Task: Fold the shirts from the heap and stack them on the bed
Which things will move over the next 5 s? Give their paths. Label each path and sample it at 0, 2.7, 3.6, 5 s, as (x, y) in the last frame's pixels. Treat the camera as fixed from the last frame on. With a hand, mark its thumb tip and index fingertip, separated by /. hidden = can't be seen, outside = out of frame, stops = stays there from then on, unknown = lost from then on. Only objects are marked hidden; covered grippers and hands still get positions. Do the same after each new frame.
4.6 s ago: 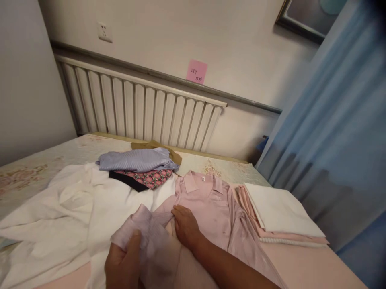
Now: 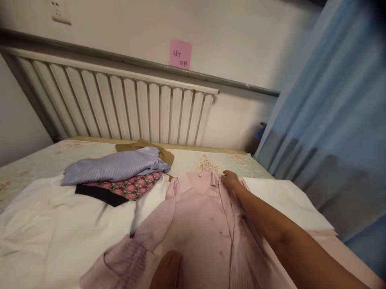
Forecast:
pale pink button-up shirt: (199, 237) (213, 276) (220, 276) (215, 262)
right hand: (222, 175)/(223, 173) outside/(303, 288) stops

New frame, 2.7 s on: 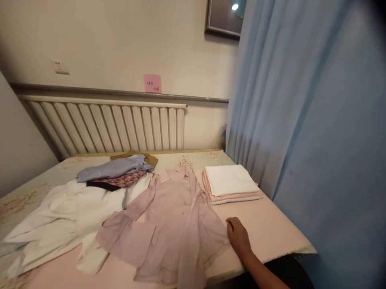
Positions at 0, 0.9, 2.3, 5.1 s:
pale pink button-up shirt: (175, 225) (176, 221) (175, 216) (175, 212)
right hand: (231, 224)/(227, 222) (231, 223)/(227, 223) (231, 223)/(226, 222) (193, 181)/(191, 181)

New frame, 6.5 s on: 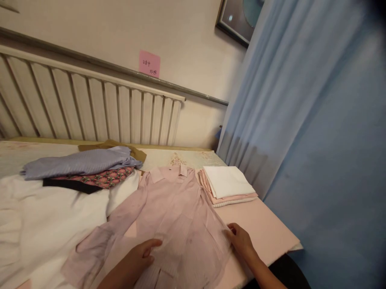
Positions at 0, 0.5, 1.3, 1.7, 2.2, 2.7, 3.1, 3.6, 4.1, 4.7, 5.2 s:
pale pink button-up shirt: (172, 223) (172, 222) (173, 227) (177, 228) (184, 224) (182, 226) (181, 230) (180, 230) (179, 230) (182, 227) (180, 237)
left hand: (151, 262)/(162, 243) (149, 264)/(161, 243) (141, 285)/(138, 264) outside/(142, 275) (177, 220)/(174, 219) (147, 253)/(147, 244) (129, 271)/(140, 253) (104, 228)/(104, 231) (86, 244)/(82, 242) outside outside
right hand: (228, 230)/(226, 230) (232, 227)/(233, 232) (233, 235)/(230, 238) (233, 235)/(230, 237) (234, 235)/(230, 237) (233, 236)/(230, 237) (233, 236)/(230, 238) (233, 236)/(230, 238) (233, 236)/(230, 238) (234, 237)/(231, 240) (238, 257)/(237, 261)

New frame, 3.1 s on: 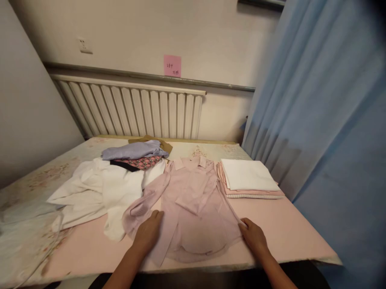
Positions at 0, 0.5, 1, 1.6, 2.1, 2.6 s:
left hand: (155, 223)/(163, 216) (138, 192)/(139, 195) (130, 200)/(129, 199) (156, 238)/(156, 243) (139, 246)/(141, 250) (180, 234)/(182, 219)
right hand: (241, 224)/(239, 224) (241, 223)/(239, 225) (241, 224)/(239, 225) (241, 224)/(239, 226) (243, 241)/(241, 244) (243, 242)/(242, 246)

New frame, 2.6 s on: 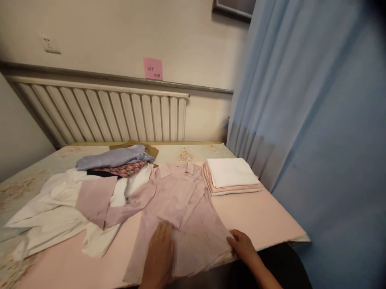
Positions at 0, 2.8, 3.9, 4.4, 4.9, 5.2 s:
pale pink button-up shirt: (179, 215) (179, 208) (176, 212) (174, 211) (171, 212) (172, 215)
right hand: (229, 237)/(229, 241) (187, 162)/(190, 160) (192, 176)/(193, 175) (191, 183)/(190, 179) (187, 188)/(189, 181) (186, 189)/(189, 181)

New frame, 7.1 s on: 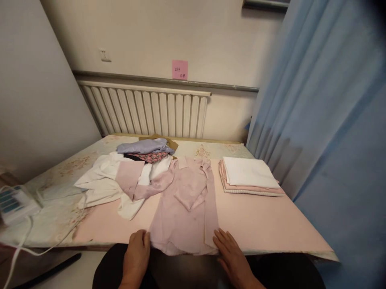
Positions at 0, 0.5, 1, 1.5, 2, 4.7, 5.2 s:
pale pink button-up shirt: (188, 202) (188, 203) (188, 202) (188, 205) (190, 203) (188, 193) (186, 192)
left hand: (147, 232)/(148, 233) (148, 232)/(147, 239) (153, 230)/(151, 240) (148, 235)/(148, 241) (181, 224)/(182, 210) (175, 194)/(175, 188) (176, 195)/(176, 188)
right hand: (223, 255)/(212, 239) (226, 250)/(212, 238) (224, 247)/(213, 240) (230, 247)/(220, 244) (208, 210)/(207, 199) unknown

